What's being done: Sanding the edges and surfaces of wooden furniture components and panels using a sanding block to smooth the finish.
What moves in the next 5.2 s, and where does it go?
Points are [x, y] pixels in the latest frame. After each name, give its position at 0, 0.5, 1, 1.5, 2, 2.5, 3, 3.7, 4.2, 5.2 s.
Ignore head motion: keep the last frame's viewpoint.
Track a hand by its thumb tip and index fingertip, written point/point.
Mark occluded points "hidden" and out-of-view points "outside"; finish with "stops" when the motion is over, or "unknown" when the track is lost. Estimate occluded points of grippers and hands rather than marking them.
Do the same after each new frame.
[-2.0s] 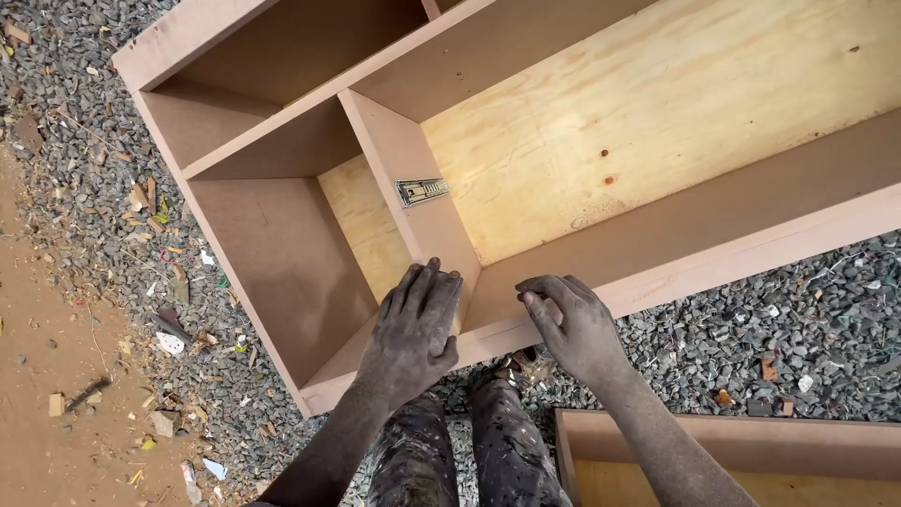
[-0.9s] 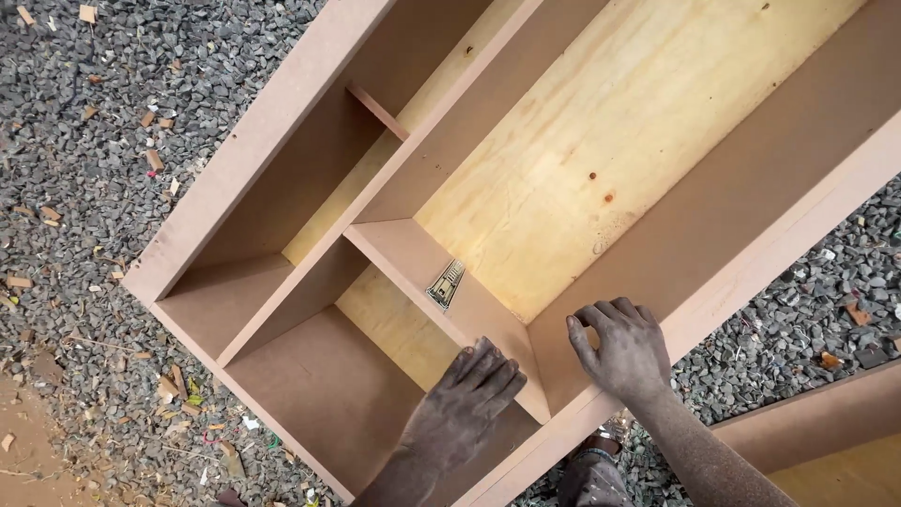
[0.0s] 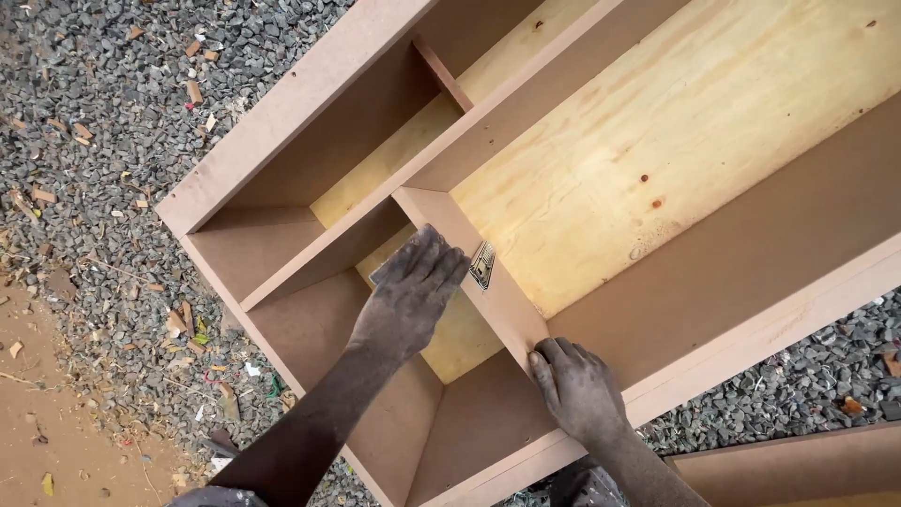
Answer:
dark flat sanding block: [403, 259] [399, 236] [428, 318] [472, 280] [522, 335] [497, 302] [498, 288] [511, 307] [493, 281] hidden
left hand: [420, 301]/[455, 253] [445, 264]/[462, 231] [424, 302]/[413, 278] [486, 270]/[444, 259] [547, 309]/[482, 320] [523, 293]/[478, 300] [520, 278]/[467, 292] [541, 290]/[472, 295] [521, 275]/[459, 275] [531, 496]/[504, 444]
right hand: [531, 365]/[535, 367] [540, 336]/[531, 318] [522, 272]/[507, 254] [446, 171]/[394, 170] [422, 180]/[408, 173] [422, 174]/[411, 164] [422, 185]/[405, 168] [391, 177]/[411, 179] [381, 164]/[419, 165] [557, 416]/[526, 404]

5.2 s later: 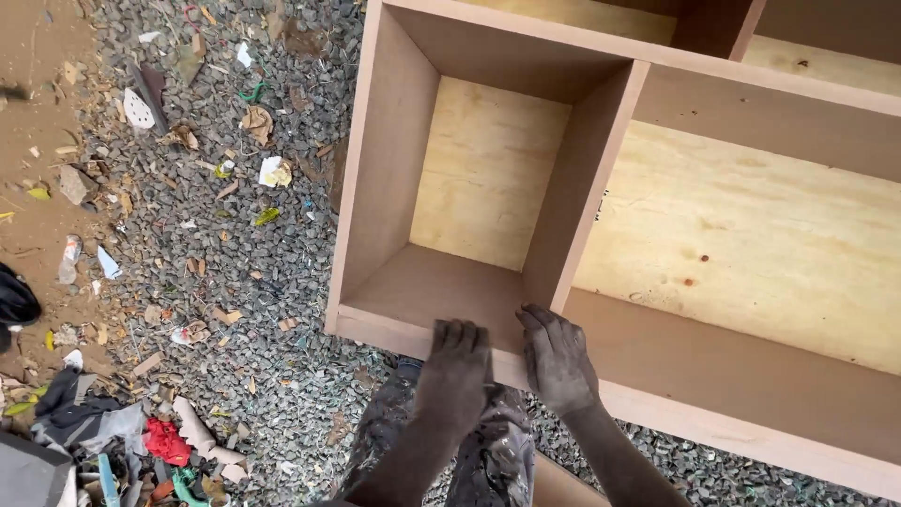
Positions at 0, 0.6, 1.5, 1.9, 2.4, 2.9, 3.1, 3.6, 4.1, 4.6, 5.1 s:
dark flat sanding block: hidden hidden [309, 299] [337, 265] [358, 130] [326, 113] hidden hidden hidden hidden hidden
left hand: [444, 372]/[460, 324] [378, 352]/[396, 308] [311, 348]/[314, 284] [285, 294]/[348, 237] [280, 134]/[397, 119] [303, 141]/[363, 125] [290, 287]/[330, 282] [295, 271]/[333, 271] [295, 276]/[338, 265] [307, 240]/[339, 231] [317, 198]/[351, 196]
right hand: [522, 343]/[511, 316] [536, 343]/[522, 317] [518, 345]/[525, 313] [380, 343]/[414, 312] [292, 315]/[328, 279] [357, 281]/[364, 270] [374, 294]/[387, 270] [380, 347]/[408, 333] [360, 305]/[405, 306] [359, 300]/[404, 307] [360, 298]/[395, 301]

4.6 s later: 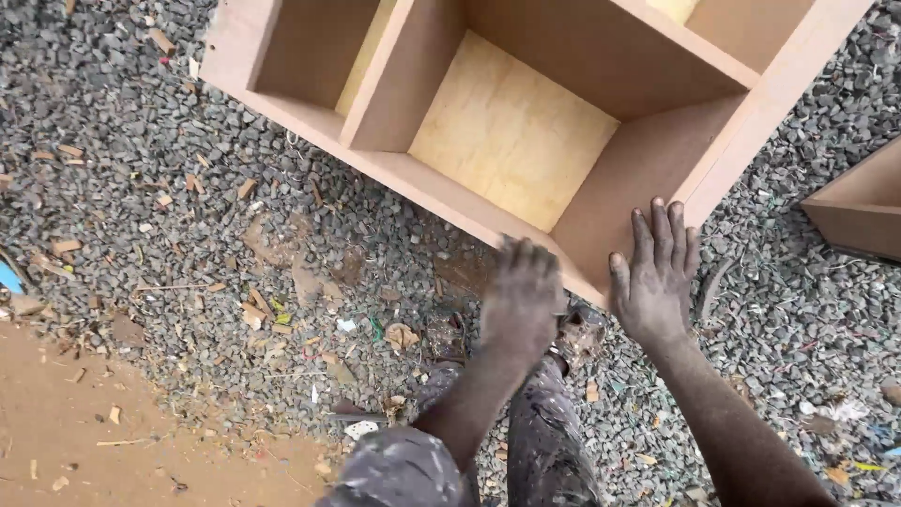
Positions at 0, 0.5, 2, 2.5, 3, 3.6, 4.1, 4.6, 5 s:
dark flat sanding block: hidden hidden [588, 285] [410, 204] [344, 156] [325, 156] [244, 123] [268, 113] [325, 92]
left hand: [526, 286]/[526, 254] [488, 265]/[495, 235] [570, 231]/[518, 269] [416, 174]/[371, 201] [386, 151]/[320, 167] [353, 109]/[303, 163] [284, 166]/[225, 106] [297, 168]/[291, 98] [333, 128]/[308, 57]
right hand: [605, 255]/[628, 214] [603, 255]/[617, 224] [580, 231]/[563, 215] [561, 228]/[547, 213] [343, 50]/[355, 44] [344, 54]/[361, 59] [344, 50]/[358, 55] [338, 54]/[360, 58] [319, 2]/[322, 12]

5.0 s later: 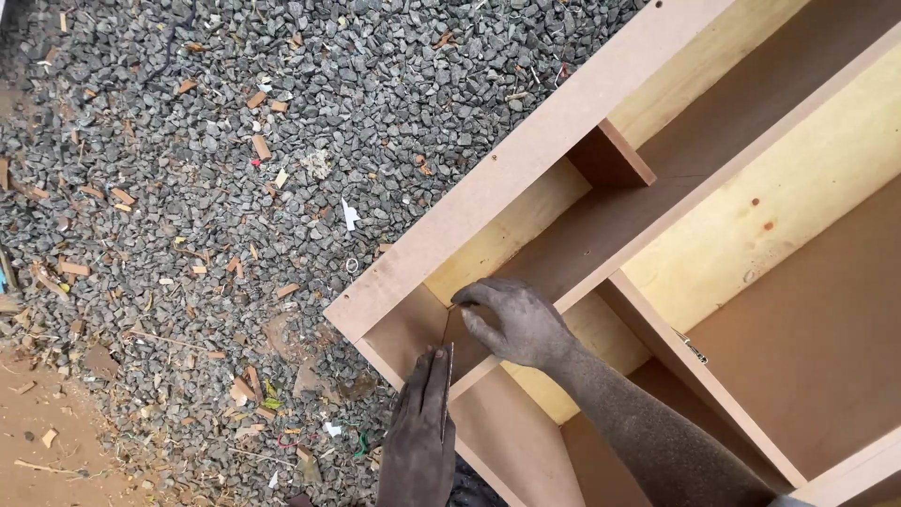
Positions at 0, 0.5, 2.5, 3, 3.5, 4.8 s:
dark flat sanding block: [446, 383] [503, 310] hidden [618, 481] [585, 404] [518, 300]
left hand: [443, 414]/[441, 350] [535, 347]/[507, 295] unknown
right hand: [468, 309]/[462, 301] [648, 126]/[656, 124] [773, 484]/[741, 423] outside/[769, 486] [892, 395]/[830, 374] outside

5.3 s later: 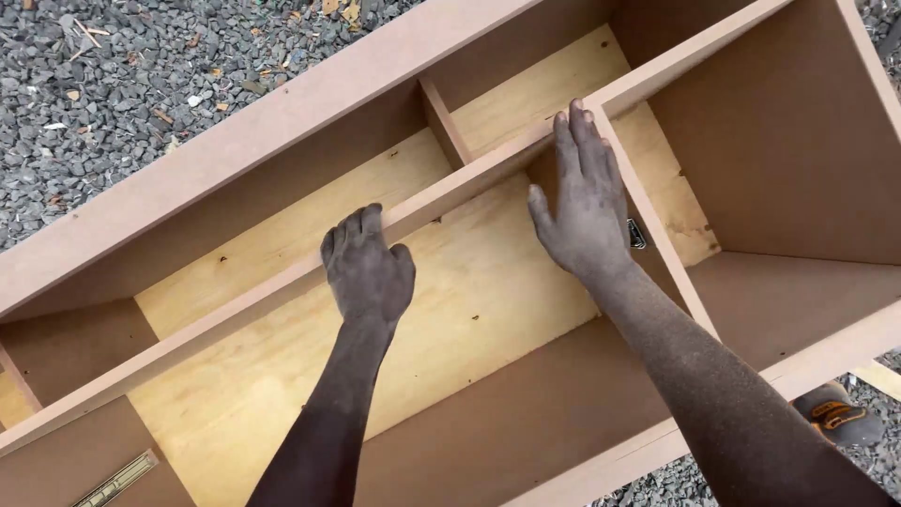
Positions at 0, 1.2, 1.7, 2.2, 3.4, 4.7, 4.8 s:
dark flat sanding block: hidden hidden [224, 293] hidden outside [418, 217] [416, 196]
left hand: [391, 251]/[377, 210] [492, 185]/[477, 149] [220, 347]/[231, 297] unknown
right hand: [536, 191]/[560, 120] [624, 162]/[617, 102] [614, 169]/[622, 117] [580, 263]/[608, 207] outside [604, 181]/[628, 141] [641, 153]/[658, 123]

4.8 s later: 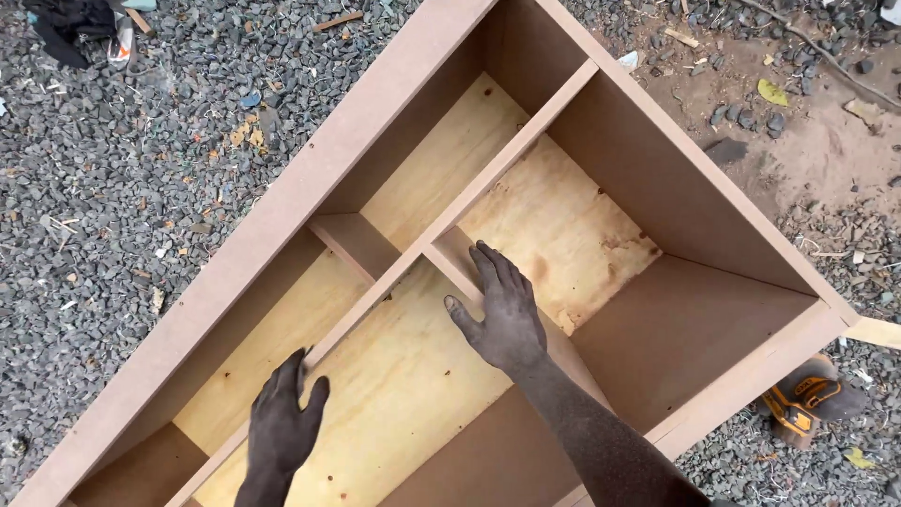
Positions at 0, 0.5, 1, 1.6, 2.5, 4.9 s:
dark flat sanding block: [303, 369] hidden hidden hidden [529, 113] [458, 236]
left hand: [329, 379]/[310, 351] [578, 145]/[540, 110] [607, 95]/[572, 83] [594, 111]/[570, 89] [534, 94]/[522, 93] [398, 224]/[411, 236]
right hand: [455, 304]/[478, 256] [614, 70]/[610, 76] [614, 60]/[597, 67] [614, 60]/[595, 67] [627, 78]/[624, 44] [458, 195]/[485, 200]

